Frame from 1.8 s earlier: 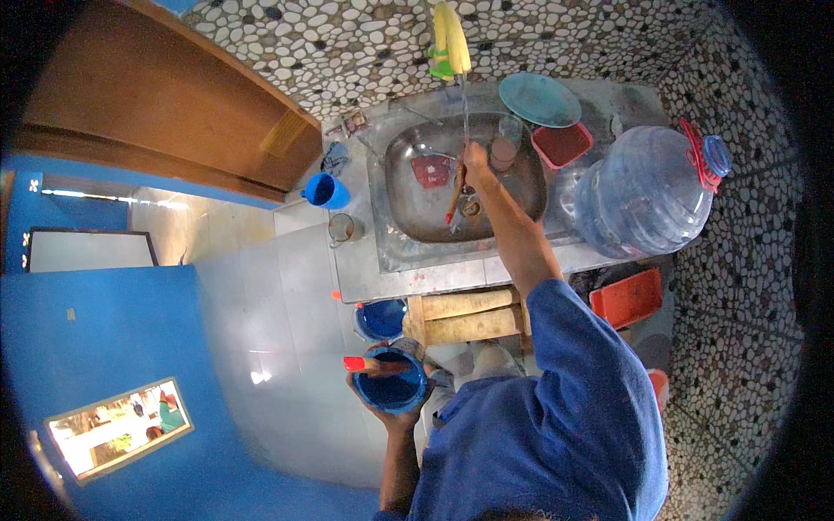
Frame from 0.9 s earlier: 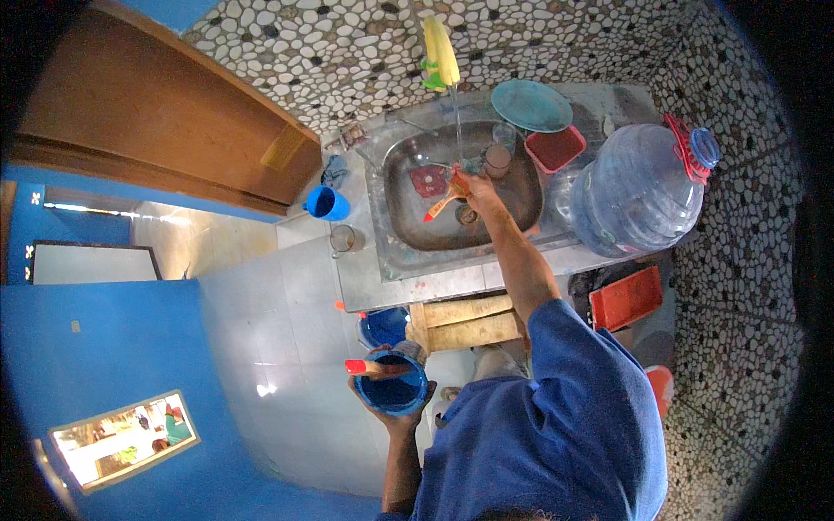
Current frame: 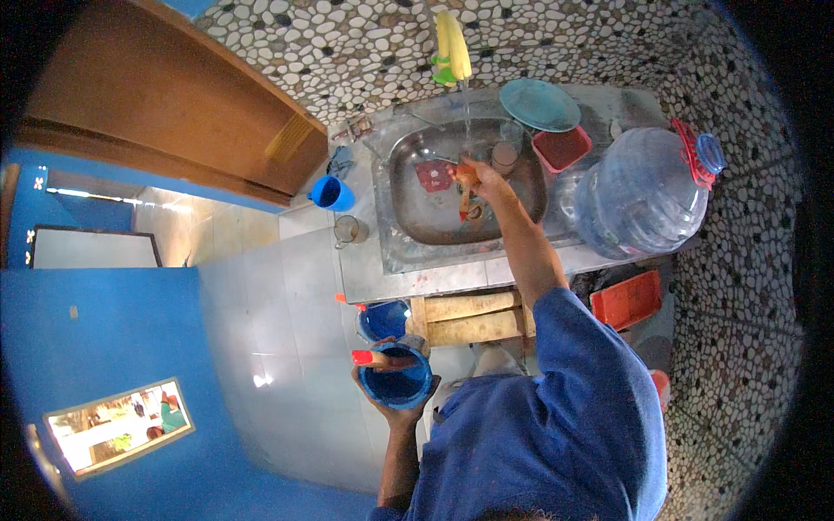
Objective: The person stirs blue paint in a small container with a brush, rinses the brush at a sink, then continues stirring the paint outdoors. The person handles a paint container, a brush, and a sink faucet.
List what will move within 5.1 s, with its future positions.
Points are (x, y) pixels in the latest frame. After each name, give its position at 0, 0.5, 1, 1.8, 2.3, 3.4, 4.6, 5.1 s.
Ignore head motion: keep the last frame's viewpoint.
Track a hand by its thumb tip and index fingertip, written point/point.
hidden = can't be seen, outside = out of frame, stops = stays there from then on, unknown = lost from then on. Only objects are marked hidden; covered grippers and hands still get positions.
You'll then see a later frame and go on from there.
small blue paint container: (396, 374) (398, 371) (400, 366) (393, 368) (386, 374) (380, 387) (374, 396) (391, 384)
red-tipped brush with blue paint on its bristles: (382, 359) (384, 357) (384, 352) (380, 356) (373, 362) (368, 379) (350, 390) (366, 375)
orange-stained brush with pale bristles: (465, 188) (468, 200) (468, 194) (457, 164) (427, 168) (416, 158) (438, 191) (550, 240)
left hand: (443, 379)/(362, 351) (445, 376)/(362, 349) (447, 373)/(364, 341) (440, 375)/(358, 347) (432, 374)/(351, 350) (428, 384)/(349, 364) (417, 395)/(342, 373) (435, 390)/(365, 356)
right hand: (464, 158)/(457, 162) (459, 170)/(456, 176) (454, 153)/(455, 164) (458, 118)/(453, 136) (415, 176)/(422, 167) (392, 159)/(392, 149) (458, 209)/(453, 214) (546, 251)/(551, 252)

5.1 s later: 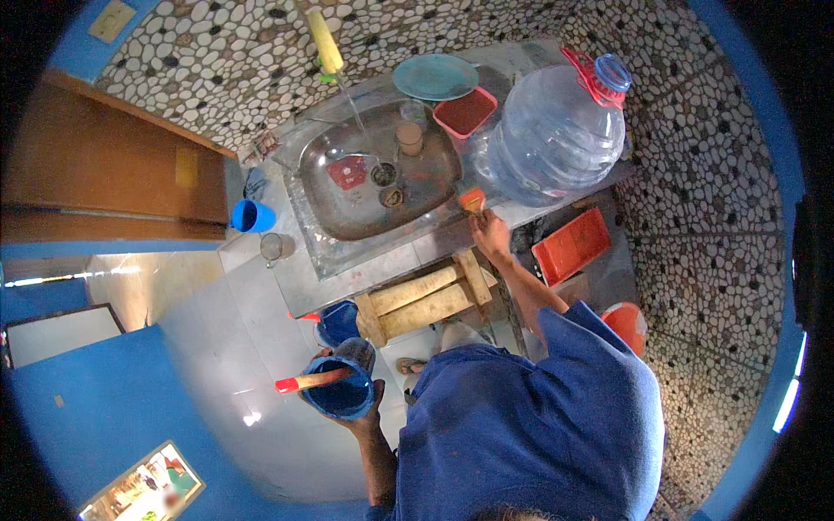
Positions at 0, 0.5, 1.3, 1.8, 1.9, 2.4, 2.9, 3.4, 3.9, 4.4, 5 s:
small blue paint container: (340, 384) (349, 370) (336, 358) (337, 383) (334, 406) (334, 482) (331, 516) (295, 516) (224, 493) (170, 451) (112, 391)
red-tipped brush with blue paint on its bristles: (314, 380) (322, 362) (311, 358) (317, 371) (316, 395) (316, 478) (317, 513) (284, 515) (216, 497) (162, 448) (106, 388)
orange-stained brush with pale bristles: (474, 206) (496, 204) (496, 204) (496, 204) (496, 204) (496, 204) (496, 204) (496, 204) (496, 204) hidden hidden
green faucet handle: (326, 74) (326, 74) (331, 55) (328, 72) (328, 72) (328, 72) (328, 72) (328, 72) (328, 72) (328, 72) hidden
left hand: (383, 379)/(310, 364) (394, 368)/(315, 346) (385, 349)/(300, 341) (373, 376)/(302, 375) (368, 394)/(304, 399) (352, 469)/(312, 478) (340, 505)/(315, 511) (296, 506)/(285, 518) (215, 491)/(209, 487) (163, 450)/(163, 439) (114, 387)/(108, 387)
right hand: (473, 217)/(480, 217) (450, 208)/(450, 194) (335, 76)/(344, 68) (399, 187)/(401, 185) (384, 204)/(389, 203) (325, 249)/(307, 248) (373, 310)/(375, 302) (360, 353)/(371, 350) (265, 366)/(270, 359) (190, 361)/(193, 355) (242, 342)/(246, 345)

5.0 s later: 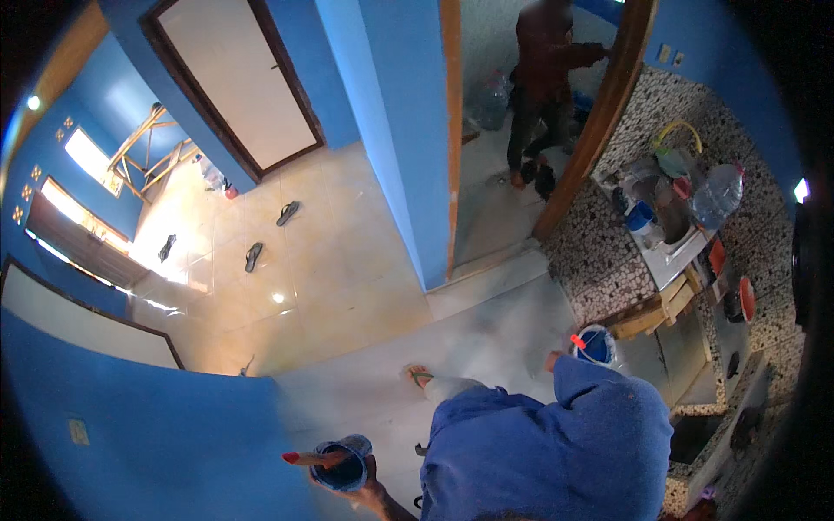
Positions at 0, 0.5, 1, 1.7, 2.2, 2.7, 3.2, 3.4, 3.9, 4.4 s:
small blue paint container: (341, 465) (248, 354) (196, 275) (165, 238) (135, 268) (114, 295) (112, 348) (112, 375) (114, 440) (106, 467)
red-tipped brush with blue paint on its bristles: (314, 458) (224, 343) (185, 266) (159, 235) (131, 267) (109, 301) (110, 356) (111, 383) (114, 447) (105, 471)
left hand: (367, 453)/(309, 457) (268, 348)/(228, 346) (210, 276)/(190, 272) (174, 225)/(161, 244) (141, 252)/(130, 275) (116, 280)/(111, 304) (111, 335)/(111, 358) (110, 363)/(113, 387) (110, 427)/(116, 450) (102, 455)/(107, 473)
right hand: (540, 370)/(545, 373) (290, 280)/(300, 285) (374, 289)/(381, 294) (274, 187)/(278, 189) (244, 229)/(248, 229) (216, 241)/(216, 242) (144, 320)/(143, 324) (157, 345)/(159, 348) (165, 424)/(169, 425) (139, 451)/(142, 450)

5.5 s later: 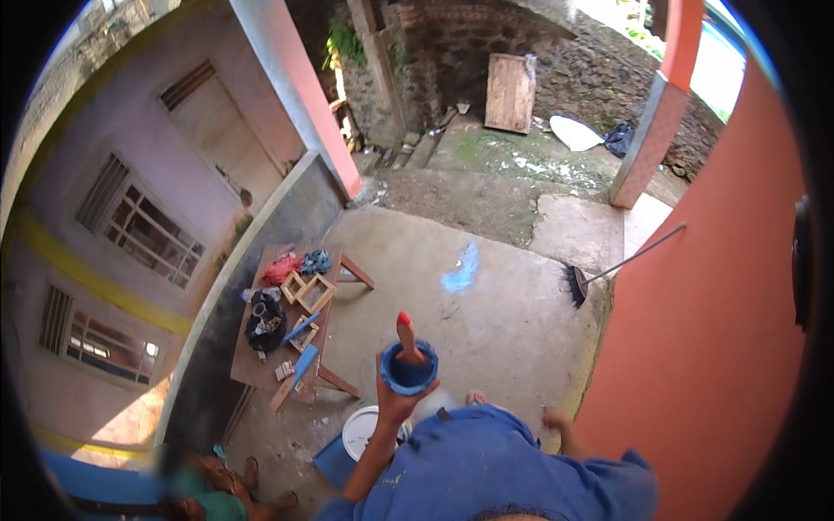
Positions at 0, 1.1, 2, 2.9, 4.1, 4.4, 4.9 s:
small blue paint container: (409, 367) (371, 113) (329, 100) (319, 89) stops
red-tipped brush with blue paint on its bristles: (408, 340) (366, 88) (324, 76) (316, 55) (318, 75) stops
left hand: (440, 382)/(402, 347) (389, 112)/(365, 108) (342, 98)/(324, 96) (329, 87)/(316, 86) (334, 90)/(320, 87) stops
right hand: (532, 404)/(532, 410) (370, 89)/(367, 87) (324, 77)/(324, 76) (316, 57)/(313, 55) (318, 76)/(320, 75) stops

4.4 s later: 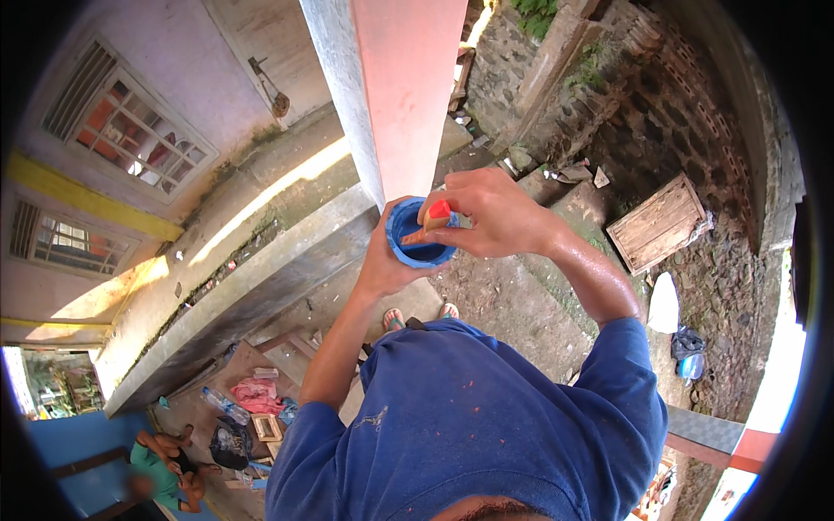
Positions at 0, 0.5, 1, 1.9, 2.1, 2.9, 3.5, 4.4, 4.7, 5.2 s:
small blue paint container: (421, 233) (420, 236) (416, 238) (427, 247) (426, 250) (427, 252) (428, 254) stops
red-tipped brush with blue paint on its bristles: (430, 224) (429, 228) (431, 217) (445, 231) (449, 232) (448, 239) (451, 238) (444, 249) (435, 257) (438, 254)
left hand: (449, 266)/(421, 201) (447, 269)/(418, 205) (449, 263)/(411, 207) (457, 267)/(416, 219) (456, 269)/(416, 221) unknown
right hand: (433, 237)/(437, 221) (433, 237)/(430, 222) (423, 230)/(432, 217) (431, 236)/(445, 233) (434, 239)/(445, 230) (435, 247)/(444, 242) (438, 244)/(443, 237) (438, 258)/(436, 246) (440, 265)/(435, 253) (443, 262)/(440, 248)

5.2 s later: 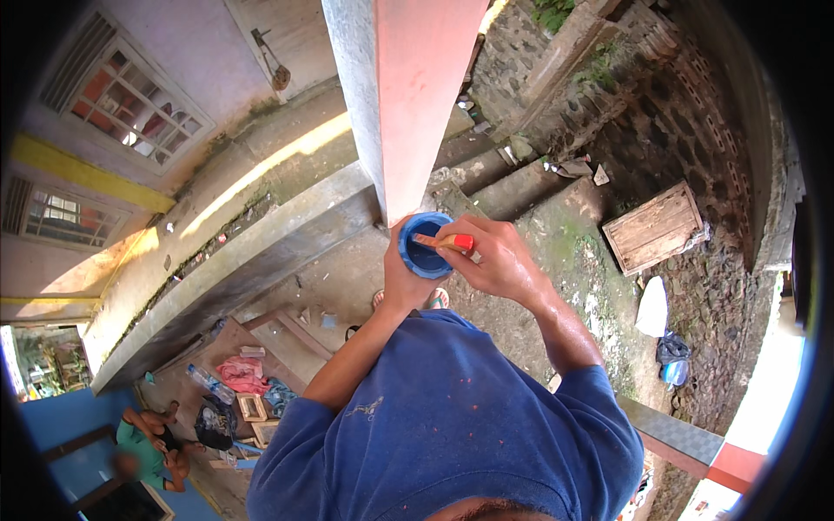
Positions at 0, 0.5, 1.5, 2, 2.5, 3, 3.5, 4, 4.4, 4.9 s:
small blue paint container: (429, 246) (428, 246) (414, 254) (372, 268) (371, 275) (357, 278) (328, 285) (344, 290) (379, 292) (424, 295)
red-tipped brush with blue paint on its bristles: (442, 242) (446, 238) (422, 248) (381, 269) (377, 280) (358, 283) (325, 291) (366, 307) (403, 300) (459, 303)
left hand: (458, 265)/(419, 215) (460, 264)/(420, 216) (446, 268)/(398, 227) (409, 271)/(346, 248) (405, 279)/(343, 258) (389, 282)/(326, 263) (361, 288)/(297, 269) (380, 292)/(320, 268) (415, 302)/(360, 267) (458, 304)/(416, 271)
right hand: (446, 251)/(444, 236) (443, 244)/(446, 233) (429, 255)/(421, 241) (391, 270)/(378, 262) (386, 284)/(374, 276) (365, 286)/(353, 280) (330, 296)/(318, 289) (372, 310)/(341, 308) (419, 312)/(396, 298) (467, 309)/(447, 297)

